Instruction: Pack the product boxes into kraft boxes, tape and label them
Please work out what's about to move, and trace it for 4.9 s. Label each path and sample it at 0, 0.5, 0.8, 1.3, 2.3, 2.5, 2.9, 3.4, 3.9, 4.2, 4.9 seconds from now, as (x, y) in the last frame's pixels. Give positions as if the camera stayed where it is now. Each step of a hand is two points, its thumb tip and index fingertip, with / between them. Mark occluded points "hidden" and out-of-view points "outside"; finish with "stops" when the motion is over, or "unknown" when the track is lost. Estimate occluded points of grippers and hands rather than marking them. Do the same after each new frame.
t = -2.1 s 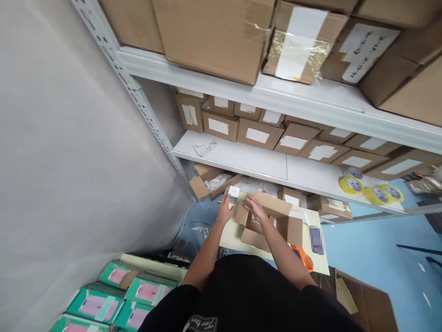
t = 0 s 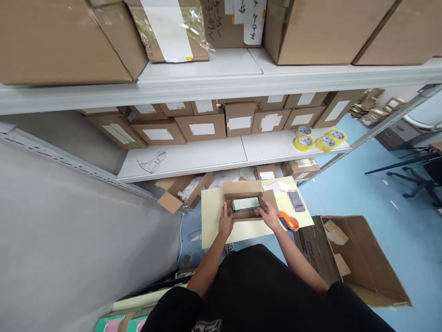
kraft cardboard shipping box: (245, 202) (258, 220) (260, 245) outside outside outside outside outside (244, 278) (252, 233) (245, 212)
green and white product box: (246, 204) (261, 225) (263, 251) outside outside outside outside outside (250, 285) (255, 237) (242, 207)
small clear plastic bag: hidden hidden hidden hidden hidden outside outside outside (266, 294) (268, 244) (245, 220)
left hand: (234, 222)/(234, 218) (249, 244)/(251, 242) (257, 274)/(258, 270) outside outside outside outside outside (252, 320)/(255, 319) (248, 265)/(250, 265) (225, 225)/(216, 217)
right hand: (257, 208)/(259, 197) (272, 221)/(266, 209) (273, 240)/(264, 227) outside/(222, 329) outside outside outside outside (265, 263)/(254, 249) (276, 228)/(271, 213) (273, 220)/(273, 207)

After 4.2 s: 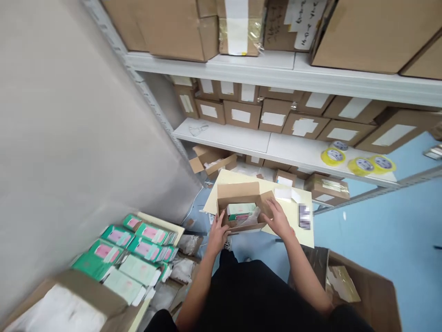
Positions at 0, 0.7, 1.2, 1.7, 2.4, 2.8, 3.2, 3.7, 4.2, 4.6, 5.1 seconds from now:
kraft cardboard shipping box: (241, 208) (246, 195) (246, 196) (246, 196) (247, 191) (246, 191) (245, 196) (254, 201) (264, 203) (262, 204) (267, 203)
green and white product box: (242, 210) (244, 188) (244, 188) (244, 188) (244, 188) (244, 188) hidden hidden hidden hidden hidden
small clear plastic bag: (249, 219) (240, 194) (240, 194) (240, 194) hidden hidden hidden hidden hidden hidden hidden
orange and blue tape dispenser: (286, 229) (286, 229) (286, 229) (286, 229) (286, 229) (286, 229) (286, 229) (281, 222) (293, 225) (278, 198) (275, 204)
left hand: (227, 231)/(229, 233) (225, 198)/(222, 190) (223, 211)/(231, 198) (220, 208)/(231, 198) (229, 196)/(227, 185) (237, 171)/(237, 167) (235, 187)/(233, 185) (244, 191)/(242, 190) (253, 193)/(248, 191) (253, 193)/(248, 190) (272, 189)/(271, 190)
right hand: (264, 214)/(265, 201) (265, 211)/(271, 202) (257, 207)/(263, 201) (258, 221)/(261, 207) (260, 204)/(266, 204) (261, 206)/(268, 205) (269, 209)/(273, 206) (282, 223)/(285, 224) (295, 225)/(295, 225) (281, 201)/(281, 201) (277, 206)/(277, 204)

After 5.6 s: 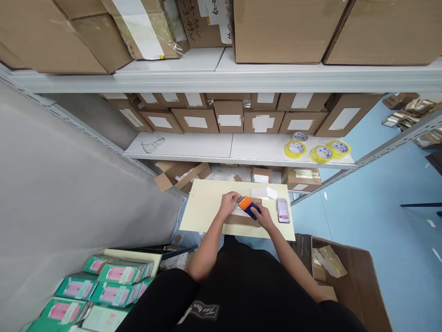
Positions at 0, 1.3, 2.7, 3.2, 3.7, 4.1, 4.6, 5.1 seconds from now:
kraft cardboard shipping box: (240, 213) (240, 212) (231, 208) (209, 207) (227, 210) (231, 209) (207, 202) (213, 206)
orange and blue tape dispenser: (249, 207) (246, 210) (262, 209) (203, 204) (225, 211) (256, 218) (202, 200) (199, 206)
left hand: (239, 196)/(242, 199) (223, 204)/(223, 206) (212, 201)/(214, 205) (197, 199)/(199, 198) (214, 201)/(218, 204) (219, 199)/(223, 201) (190, 191)/(191, 194) (197, 201)/(195, 197)
right hand: (251, 207)/(250, 208) (245, 208)/(256, 210) (259, 208)/(270, 213) (203, 204)/(215, 204) (230, 210)/(236, 215) (259, 217)/(267, 224) (206, 199)/(215, 204) (202, 205)/(211, 206)

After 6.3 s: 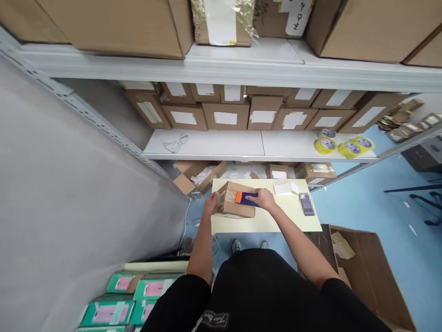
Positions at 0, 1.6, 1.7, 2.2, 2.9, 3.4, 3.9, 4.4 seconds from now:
kraft cardboard shipping box: (234, 200) (255, 197) (255, 197) (255, 197) (260, 194) stops
orange and blue tape dispenser: (245, 198) (284, 205) (285, 206) (286, 210) stops
white shipping label: (295, 188) (295, 188) (295, 188) (295, 188) (295, 188) (295, 188) (291, 180) (301, 187)
left hand: (219, 191)/(218, 193) (247, 191)/(245, 191) (247, 191)/(245, 191) (249, 193)/(246, 192) (254, 207)/(248, 200) (286, 184)/(286, 177) (291, 180)/(287, 176) (300, 183)/(293, 184)
right hand: (247, 196)/(255, 199) (286, 211)/(285, 209) (286, 210)/(285, 209) (268, 198)/(264, 199) (275, 205)/(275, 203) (297, 187)/(295, 185) (298, 181)/(294, 182) (315, 182)/(312, 186)

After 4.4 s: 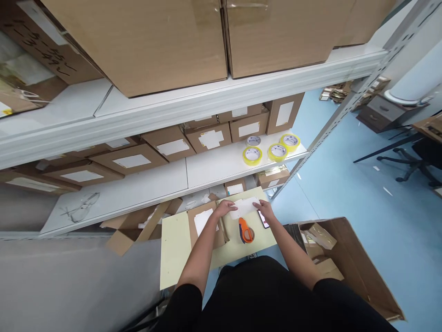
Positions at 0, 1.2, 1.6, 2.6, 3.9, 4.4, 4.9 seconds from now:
white shipping label: (238, 208) (216, 220) (207, 216) (213, 233) (195, 232) (124, 259) (105, 283)
white shipping label: (252, 204) hidden (241, 207) stops
white label backing paper: hidden hidden hidden hidden (184, 235) (155, 242) (121, 249)
left hand: (239, 209)/(236, 210) (217, 230)/(218, 225) (207, 228)/(209, 222) (213, 236)/(217, 230) (170, 247)/(181, 246) (89, 281)/(102, 274) (64, 320)/(78, 312)
right hand: (253, 203)/(255, 205) (223, 219)/(222, 214) (223, 226)/(224, 227) (213, 232)/(215, 235) (183, 243)/(192, 243) (154, 241)/(162, 235) (112, 249)/(123, 244)

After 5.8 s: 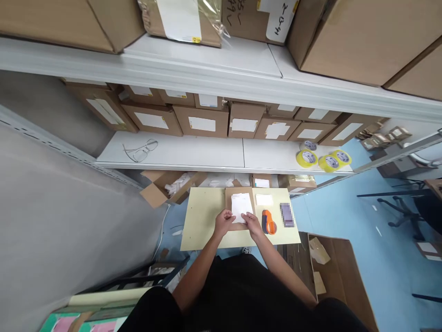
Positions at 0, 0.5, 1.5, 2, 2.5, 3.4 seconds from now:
kraft cardboard shipping box: (240, 207) (240, 207) (241, 208) (224, 207) (214, 211) (340, 233)
white shipping label: (242, 207) (241, 204) (241, 204) (216, 206) hidden hidden
left hand: (236, 216)/(232, 216) (238, 211)/(237, 211) (241, 211)/(234, 215) (213, 212)/(209, 217) unknown
right hand: (241, 213)/(241, 217) (248, 210)/(249, 203) (247, 211)/(253, 208) (243, 214)/(243, 212) (223, 228)/(221, 218) (339, 258)/(338, 249)

